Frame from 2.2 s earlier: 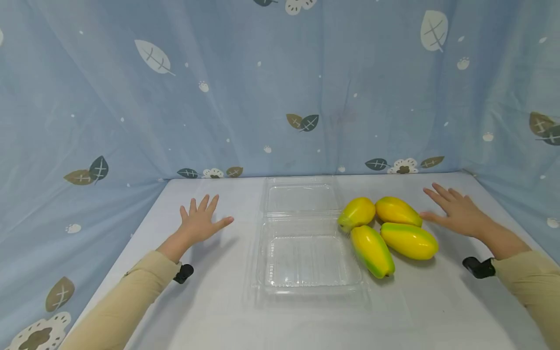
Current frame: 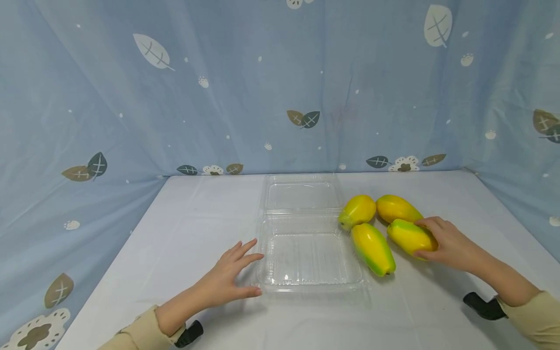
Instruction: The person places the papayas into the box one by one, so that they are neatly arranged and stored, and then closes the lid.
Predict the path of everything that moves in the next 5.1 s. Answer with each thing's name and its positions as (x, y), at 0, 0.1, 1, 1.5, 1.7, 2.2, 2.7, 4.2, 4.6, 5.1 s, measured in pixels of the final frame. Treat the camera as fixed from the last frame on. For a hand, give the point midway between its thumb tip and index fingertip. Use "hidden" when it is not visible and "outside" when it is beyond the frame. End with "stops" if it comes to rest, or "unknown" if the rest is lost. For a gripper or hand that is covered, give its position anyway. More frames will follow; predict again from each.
yellow-green papaya: (413, 239) (414, 239) (413, 224) (403, 210) (394, 208) (354, 200) (323, 200) (287, 220) (283, 226) (282, 229)
right hand: (416, 242) (417, 242) (418, 227) (407, 210) (396, 205) (357, 196) (324, 198) (286, 221) (282, 226) (281, 230)

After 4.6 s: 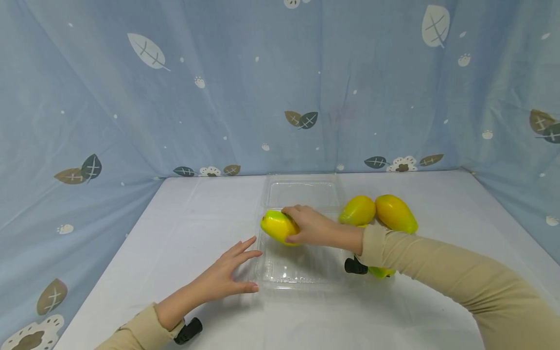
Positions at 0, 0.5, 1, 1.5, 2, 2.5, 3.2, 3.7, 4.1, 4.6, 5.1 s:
yellow-green papaya: (379, 269) (379, 269) (379, 269) (379, 269) (379, 269) (379, 269) (379, 269) (379, 269) (377, 248) (381, 245) (379, 241)
right hand: (281, 228) (280, 232) (280, 232) (286, 220) (314, 198) (352, 192) (377, 208) (372, 234) (370, 243) (380, 237) (384, 240)

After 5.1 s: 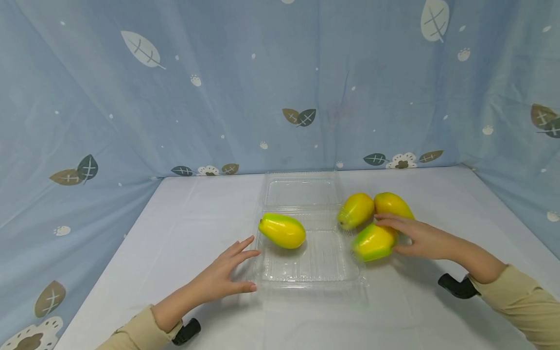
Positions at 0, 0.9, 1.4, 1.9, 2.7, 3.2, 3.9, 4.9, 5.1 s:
yellow-green papaya: (375, 242) (379, 239) (388, 234) (385, 221) (358, 206) (344, 206) (330, 213) (323, 226) (323, 227)
right hand: (383, 238) (389, 242) (399, 237) (396, 222) (369, 207) (354, 206) (338, 213) (329, 226) (329, 228)

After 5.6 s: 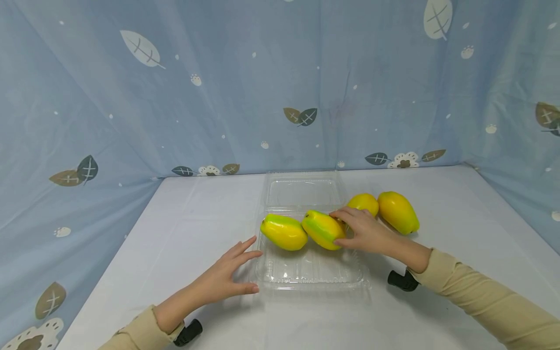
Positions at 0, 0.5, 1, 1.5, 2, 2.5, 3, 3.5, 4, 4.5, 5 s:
yellow-green papaya: (362, 206) (362, 206) (362, 206) (359, 212) (361, 211) (364, 211) (368, 206) (372, 200) (365, 200) (344, 210) (316, 235)
right hand: (331, 231) (335, 225) (353, 206) (358, 209) (362, 211) (367, 211) (371, 207) (374, 202) (367, 202) (346, 213) (315, 235)

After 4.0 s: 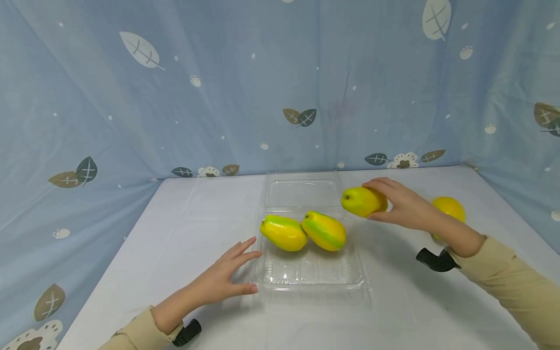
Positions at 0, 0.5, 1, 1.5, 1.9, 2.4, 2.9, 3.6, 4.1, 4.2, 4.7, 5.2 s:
yellow-green papaya: (365, 201) (345, 211) (316, 235) (296, 246) (286, 255) (281, 262) stops
left hand: (257, 274) (256, 273) (256, 270) (255, 268) (257, 264) stops
right hand: (366, 203) (346, 214) (314, 236) (296, 248) (285, 255) (279, 262) (278, 266) (278, 268) (278, 266) (279, 266) (289, 251) (332, 219)

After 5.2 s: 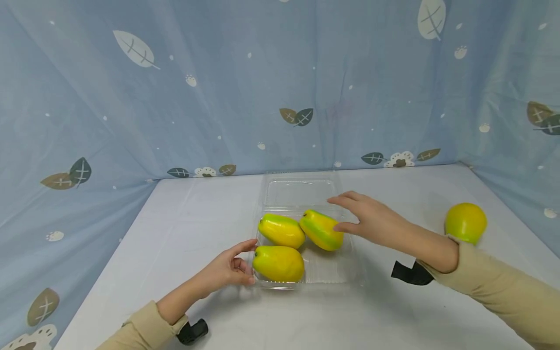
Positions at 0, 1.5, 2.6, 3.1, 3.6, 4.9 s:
yellow-green papaya: (466, 224) (466, 224) (463, 224) (458, 223) (456, 220) (437, 211)
right hand: (330, 219) (471, 198) (470, 218) (466, 221) (466, 223) (444, 211)

